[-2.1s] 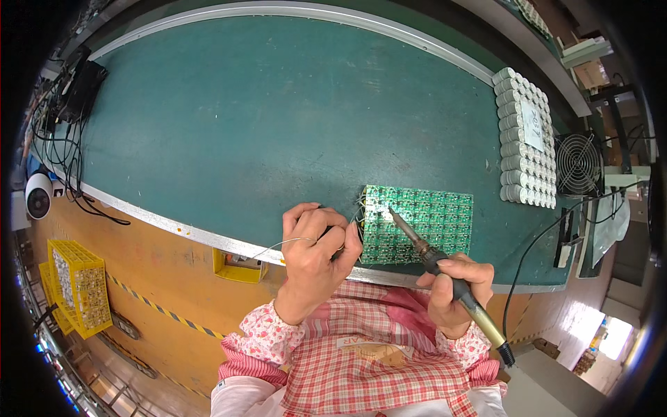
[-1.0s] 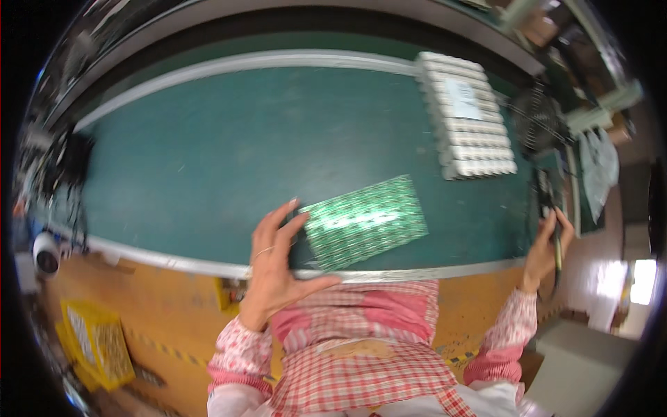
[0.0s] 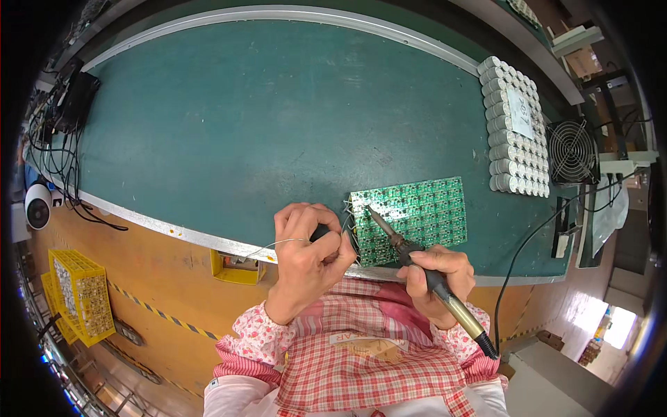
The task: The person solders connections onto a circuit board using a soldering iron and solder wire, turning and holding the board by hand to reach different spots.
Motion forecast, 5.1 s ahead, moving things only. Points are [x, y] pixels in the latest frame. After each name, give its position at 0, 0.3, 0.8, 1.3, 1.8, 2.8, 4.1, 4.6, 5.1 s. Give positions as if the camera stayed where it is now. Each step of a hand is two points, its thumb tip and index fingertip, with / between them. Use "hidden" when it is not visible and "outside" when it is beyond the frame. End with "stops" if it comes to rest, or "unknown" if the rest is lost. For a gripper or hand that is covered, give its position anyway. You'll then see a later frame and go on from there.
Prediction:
soldering iron: [425, 271] [422, 271] [421, 271] [406, 282] [404, 287] [465, 261] [471, 262] [478, 238] [471, 232]
thin solder wire: [296, 240] [296, 239] [295, 239] [297, 240] [296, 240] [293, 251] [288, 234] [295, 254] [292, 251]
left hand: [343, 238]/[326, 254] [342, 237]/[327, 252] [340, 239]/[325, 253] [343, 239]/[326, 254] [343, 238]/[326, 254] [358, 262]/[334, 251] [347, 237]/[328, 247] [359, 266]/[345, 234] [354, 257]/[347, 223]
right hand: [402, 265]/[416, 251] [398, 264]/[412, 251] [397, 265]/[413, 253] [378, 271]/[395, 258] [374, 279]/[391, 265] [442, 257]/[455, 247] [457, 250]/[463, 238] [452, 240]/[466, 226] [431, 246]/[459, 223]

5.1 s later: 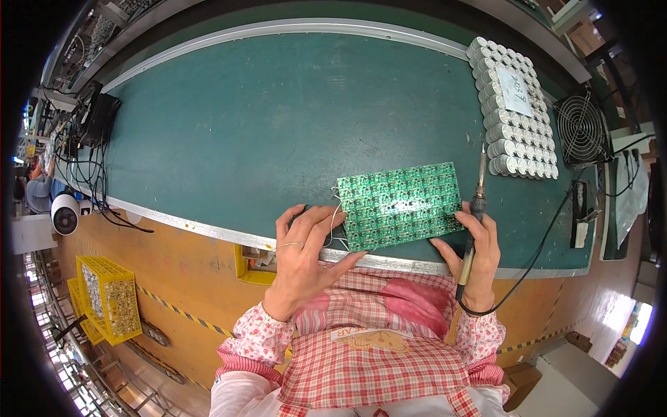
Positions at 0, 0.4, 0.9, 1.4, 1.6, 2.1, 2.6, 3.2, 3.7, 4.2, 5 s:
soldering iron: [474, 221] [473, 227] [471, 229] [474, 229] [474, 229] [478, 231] [461, 229] [428, 220] [428, 221] [452, 224] [527, 252]
thin solder wire: [293, 243] [292, 239] [293, 241] [291, 240] [291, 239] [289, 238] [295, 229] [304, 232] [303, 232] [299, 232] hidden
left hand: [355, 249]/[342, 214] [352, 247]/[340, 211] [351, 249]/[341, 212] [351, 248]/[341, 212] [351, 248]/[341, 211] [351, 251]/[341, 213] [338, 219]/[333, 229] [346, 223]/[341, 230] [346, 223]/[339, 230] [343, 223]/[335, 230] [486, 395]/[484, 388]
right hand: [434, 238]/[459, 211] [433, 239]/[458, 215] [434, 242]/[457, 217] [433, 244]/[459, 218] [432, 244]/[459, 218] [436, 245]/[464, 220] [440, 222]/[445, 210] [399, 216]/[410, 207] [399, 214]/[409, 206] [421, 218]/[432, 207] [516, 239]/[521, 222]

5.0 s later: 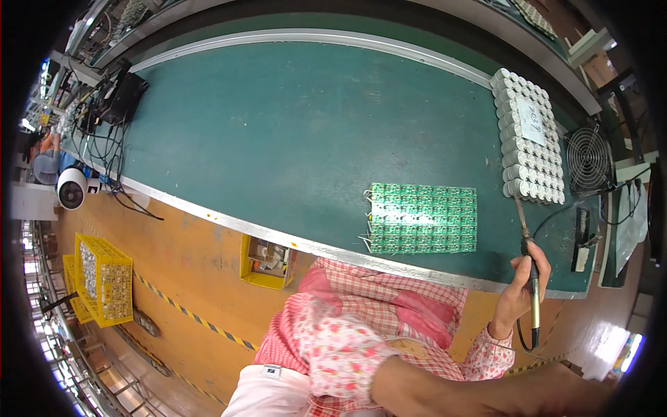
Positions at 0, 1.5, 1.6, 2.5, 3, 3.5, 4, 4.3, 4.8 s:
soldering iron: [532, 268] [483, 232] [483, 233] [485, 241] [481, 241] [481, 243] [480, 241] [478, 240] [480, 250]
thin solder wire: hidden [316, 241] [316, 242] [310, 238] [306, 235] [304, 233] [304, 231] [306, 229] [387, 273]
left hand: [495, 394]/[493, 388] [376, 256]/[364, 210] [376, 257]/[364, 211] [369, 258]/[361, 211] [364, 259]/[357, 211] [362, 258]/[356, 209] [362, 257]/[356, 208] [360, 243]/[352, 208] [426, 279]/[415, 274]
right hand: [522, 256]/[528, 241] [437, 255]/[473, 217] [438, 254]/[473, 219] [434, 259]/[475, 226] [431, 262]/[472, 230] [430, 265]/[471, 232] [432, 259]/[470, 229] [431, 259]/[468, 226] [443, 269]/[462, 242]

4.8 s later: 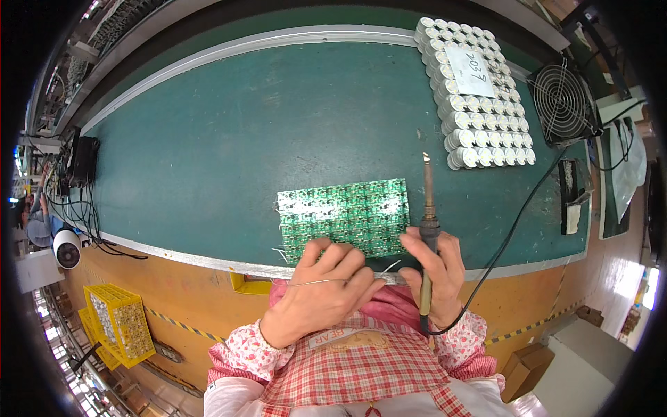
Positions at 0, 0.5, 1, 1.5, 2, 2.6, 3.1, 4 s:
soldering iron: [429, 240] [429, 250] [432, 234] [433, 231] [438, 234] [442, 234] stops
thin solder wire: [325, 280] [329, 272] [237, 261] [241, 255] [242, 254] [245, 255] [246, 255] [250, 256]
left hand: [371, 280]/[356, 278] [375, 280]/[355, 278] [298, 261]/[267, 264] [308, 257]/[276, 234] [311, 254]/[277, 226] [314, 254]/[281, 226] stops
right hand: [390, 266]/[401, 237] [397, 271]/[407, 260] [390, 256]/[412, 234] [391, 251]/[413, 231] [394, 251]/[416, 234] [398, 248]/[421, 232] [400, 247]/[423, 232] [404, 247]/[424, 233]

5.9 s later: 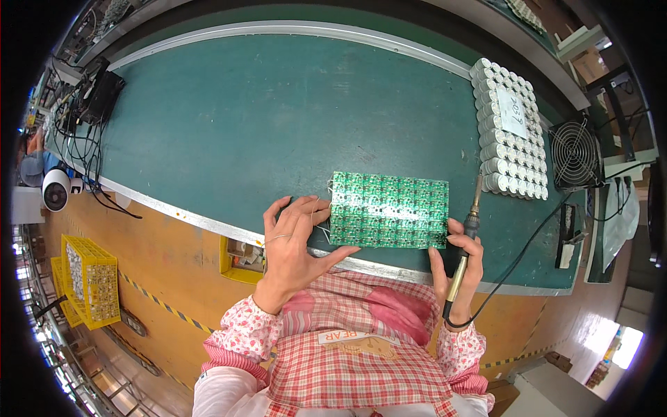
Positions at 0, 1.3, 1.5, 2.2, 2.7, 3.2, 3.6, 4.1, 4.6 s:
green circuit board panel: [390, 211] [388, 209] [387, 209] [386, 210] [384, 210] [381, 211] [381, 210] [359, 206] [377, 211]
soldering iron: [468, 240] [461, 237] [461, 238] [459, 237] [458, 238] [456, 237] [455, 235] [417, 234] [452, 239]
thin solder wire: [282, 236] [279, 238] [281, 237] [287, 236] [305, 241] [320, 238] [329, 238] [298, 231] [337, 244]
left hand: [349, 245]/[328, 210] [322, 227]/[315, 243] [324, 229]/[318, 244] [328, 231]/[321, 240] [346, 238]/[338, 241] [363, 239]/[357, 240] [370, 235]/[366, 239] [329, 229]/[331, 223] [379, 240]/[376, 245]
right hand: [430, 248]/[450, 237] [421, 248]/[444, 230] [421, 249]/[443, 231] [418, 250]/[441, 232] [417, 251]/[440, 233] [412, 252]/[438, 235] [412, 250]/[439, 233] [390, 253]/[413, 235] [409, 253]/[436, 236]

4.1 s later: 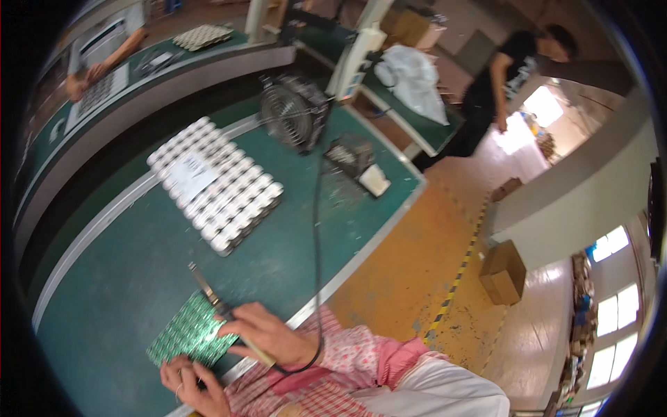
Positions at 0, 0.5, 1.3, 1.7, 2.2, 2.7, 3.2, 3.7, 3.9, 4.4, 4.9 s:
soldering iron: [231, 321] [255, 299] [258, 299] [258, 298] [257, 298] [258, 296] [276, 297] [285, 315] [282, 303] [258, 294] [258, 289]
thin solder wire: [179, 382] [200, 372] [203, 366] [208, 363] [211, 361] [210, 362] [217, 365] [235, 377] [210, 392] [165, 393] [168, 389]
left hand: [192, 364]/[191, 360] [218, 346]/[217, 352] [223, 342]/[220, 348] [228, 339]/[224, 344] [234, 335]/[228, 341] [233, 336]/[227, 342] [242, 342]/[236, 349] [264, 360]/[250, 367] [235, 372]/[226, 380] [204, 370]/[163, 353] [210, 367]/[172, 353]
right hand: [233, 346]/[223, 329] [247, 333]/[239, 312] [250, 334]/[240, 313] [250, 334]/[240, 312] [249, 334]/[238, 311] [250, 332]/[237, 304] [263, 331]/[258, 307] [278, 345]/[272, 335] [274, 334]/[269, 324] [254, 328]/[241, 307] [249, 323]/[240, 299]

